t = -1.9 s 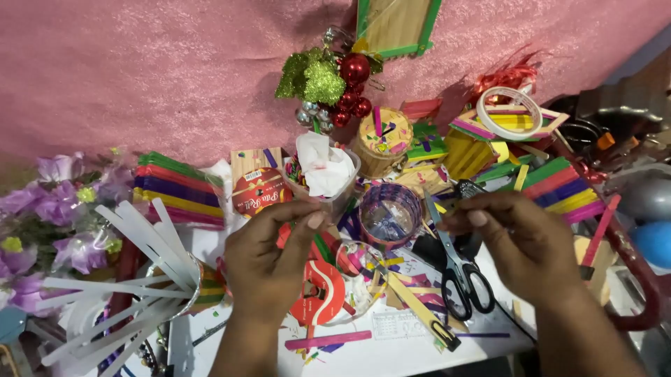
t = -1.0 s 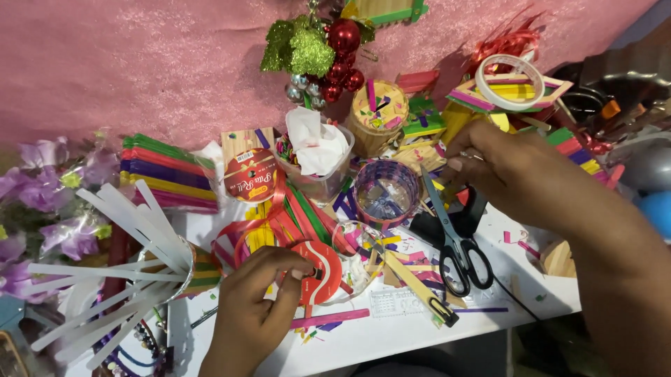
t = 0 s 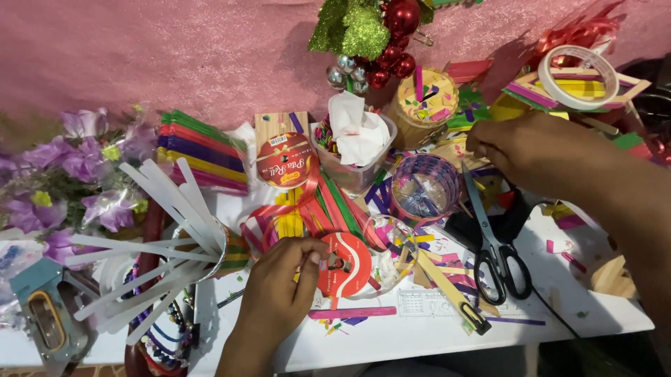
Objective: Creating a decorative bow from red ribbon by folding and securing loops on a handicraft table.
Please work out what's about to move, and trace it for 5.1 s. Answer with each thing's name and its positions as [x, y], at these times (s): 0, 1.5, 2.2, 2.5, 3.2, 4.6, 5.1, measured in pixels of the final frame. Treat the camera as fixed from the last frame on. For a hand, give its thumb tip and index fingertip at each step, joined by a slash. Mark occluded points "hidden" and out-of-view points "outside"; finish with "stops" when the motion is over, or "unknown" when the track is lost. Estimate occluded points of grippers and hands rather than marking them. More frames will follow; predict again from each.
red ribbon: [288, 207] [286, 208] [447, 200] [458, 186] [477, 194] [490, 141] [486, 108]
left hand: [313, 256]/[324, 255] [270, 253]/[287, 250] [377, 223]/[392, 219] [389, 211]/[403, 193] [353, 188]/[347, 212] [287, 122]/[325, 141] [282, 126]/[299, 161]
right hand: [488, 149]/[482, 156] [318, 238]/[316, 237] [506, 181]/[497, 181] [517, 181]/[509, 167] [575, 181]/[560, 197] outside [594, 145]/[598, 128]

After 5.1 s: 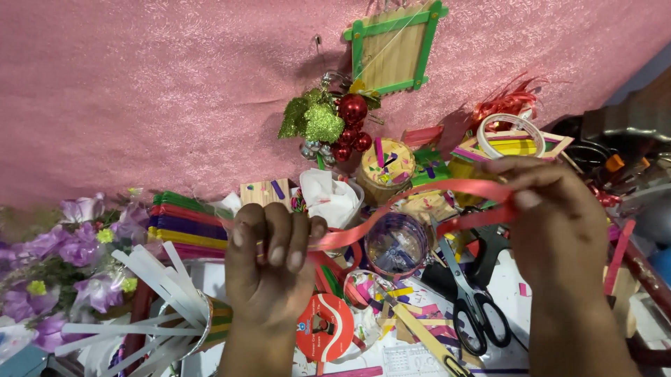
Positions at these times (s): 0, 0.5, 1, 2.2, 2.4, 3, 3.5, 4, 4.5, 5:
red ribbon: [404, 199] [361, 282] [382, 258] [422, 262] [422, 254] [411, 244] [413, 248] [411, 241] [407, 241] [402, 241]
left hand: [241, 227]/[258, 252] [296, 240]/[314, 255] [295, 234]/[294, 222] [389, 249]/[359, 221] [385, 249]/[356, 232] [380, 243]/[369, 232] [408, 256]/[402, 242] [408, 254]/[388, 244] [407, 255]/[389, 246] [405, 250]/[397, 248]
right hand: [515, 209]/[511, 197] [395, 299]/[382, 262] [438, 260]/[438, 271] [570, 237]/[542, 240] [515, 223]/[510, 220] [472, 242]/[471, 214] [431, 252]/[432, 236] [422, 249]/[421, 240] [421, 256]/[426, 244] [421, 259]/[440, 254]

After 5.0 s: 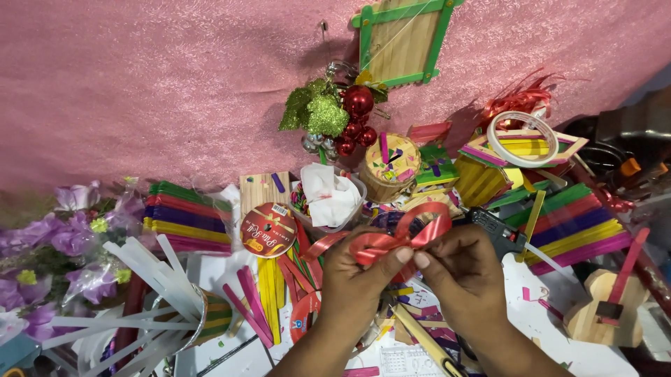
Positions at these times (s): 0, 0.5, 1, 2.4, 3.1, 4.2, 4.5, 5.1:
red ribbon: [405, 241] [401, 239] [407, 243] [411, 239] [409, 241] [452, 198] [426, 224] [383, 256]
left hand: [407, 250]/[399, 248] [406, 255]/[385, 239] [413, 256]/[393, 234] [391, 249]/[393, 243] [407, 253]/[393, 232] [327, 252]/[328, 205] [415, 276]/[403, 223] [353, 232]/[364, 215]
right hand: [424, 260]/[444, 255] [428, 255]/[420, 235] [449, 241]/[432, 225] [420, 257]/[429, 247] [409, 254]/[417, 227] [511, 219]/[512, 210] [470, 246]/[470, 235] [410, 282]/[401, 262]

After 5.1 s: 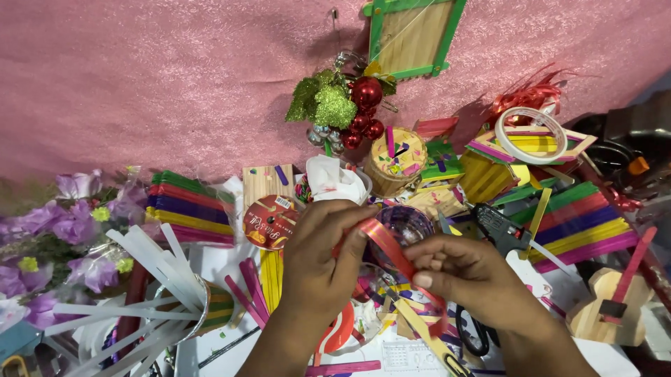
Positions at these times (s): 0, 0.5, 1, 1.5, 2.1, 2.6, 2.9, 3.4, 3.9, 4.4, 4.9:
red ribbon: [390, 251] [419, 248] [395, 243] [414, 232] [415, 248] [413, 251] [408, 245] [417, 245] [413, 242] [401, 238] [400, 237]
left hand: [362, 226]/[373, 210] [401, 253]/[412, 258] [410, 249]/[368, 272] [400, 253]/[411, 240] [422, 264]/[418, 245] [421, 266]/[422, 246] [404, 258]/[410, 225] [414, 255]/[413, 251] [412, 255]/[409, 233] [405, 244]/[398, 243] [407, 247]/[407, 248]
right hand: [416, 278]/[406, 258] [424, 256]/[429, 239] [410, 272]/[420, 262] [419, 255]/[428, 245] [413, 264]/[429, 263] [426, 253]/[428, 252] [419, 259]/[427, 253] [419, 254]/[431, 260] [424, 253]/[422, 252] [413, 258]/[414, 240] [424, 252]/[421, 248]

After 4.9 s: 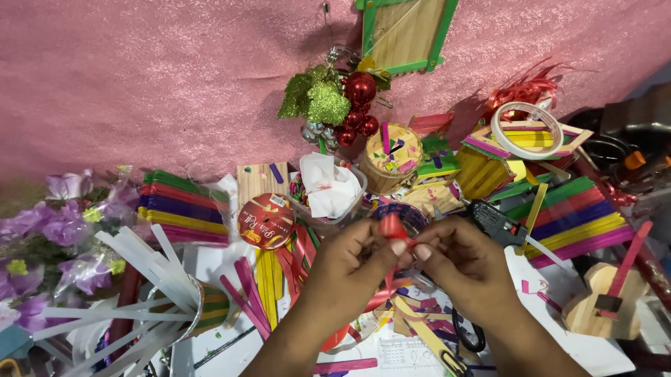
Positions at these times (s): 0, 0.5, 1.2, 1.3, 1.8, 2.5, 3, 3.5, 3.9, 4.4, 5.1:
red ribbon: [395, 235] [406, 237] [407, 242] [403, 242] [404, 245] [394, 242] [412, 251] [420, 242] [414, 243] stops
left hand: [403, 244]/[403, 245] [408, 259]/[404, 255] [407, 253]/[401, 254] [407, 250]/[399, 254] [399, 255]/[394, 214] [405, 255]/[382, 276] [411, 264]/[380, 286] [404, 250]/[408, 249] [403, 256]/[401, 257] [409, 264]/[399, 261] [410, 258]/[406, 256]
right hand: [420, 249]/[417, 245] [413, 247]/[414, 250] [415, 252]/[420, 269] [412, 251]/[421, 274] [414, 247]/[416, 245] [409, 257]/[408, 250] [411, 259]/[411, 257] [411, 249]/[420, 247] [413, 253]/[414, 246] [419, 247]/[415, 224] [415, 249]/[412, 218]

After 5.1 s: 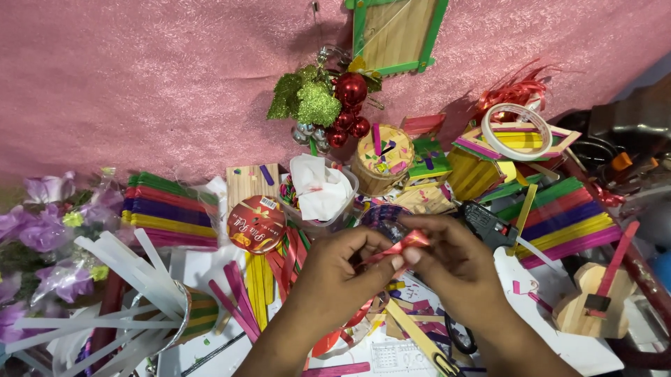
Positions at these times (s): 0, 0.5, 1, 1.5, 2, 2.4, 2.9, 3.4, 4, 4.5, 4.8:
red ribbon: [404, 246] [405, 235] [409, 232] [399, 270] [408, 262] [399, 261] [402, 242] [399, 234] [403, 236] [401, 243] [400, 249]
left hand: [402, 262]/[399, 260] [369, 243]/[339, 260] [347, 243]/[317, 266] [345, 270]/[355, 276] [272, 247]/[298, 270] [363, 243]/[374, 217] [381, 240]/[367, 222] [380, 240]/[392, 233] [388, 246]/[405, 226] [412, 270]/[414, 240] [413, 271]/[404, 266]
right hand: [408, 252]/[405, 221] [482, 232]/[490, 232] [487, 222]/[488, 227] [436, 270]/[427, 264] [505, 261]/[500, 267] [506, 243]/[457, 254] [445, 260]/[405, 269] [419, 254]/[393, 252] [430, 245]/[413, 264] [426, 260]/[420, 265] [428, 257]/[419, 244]

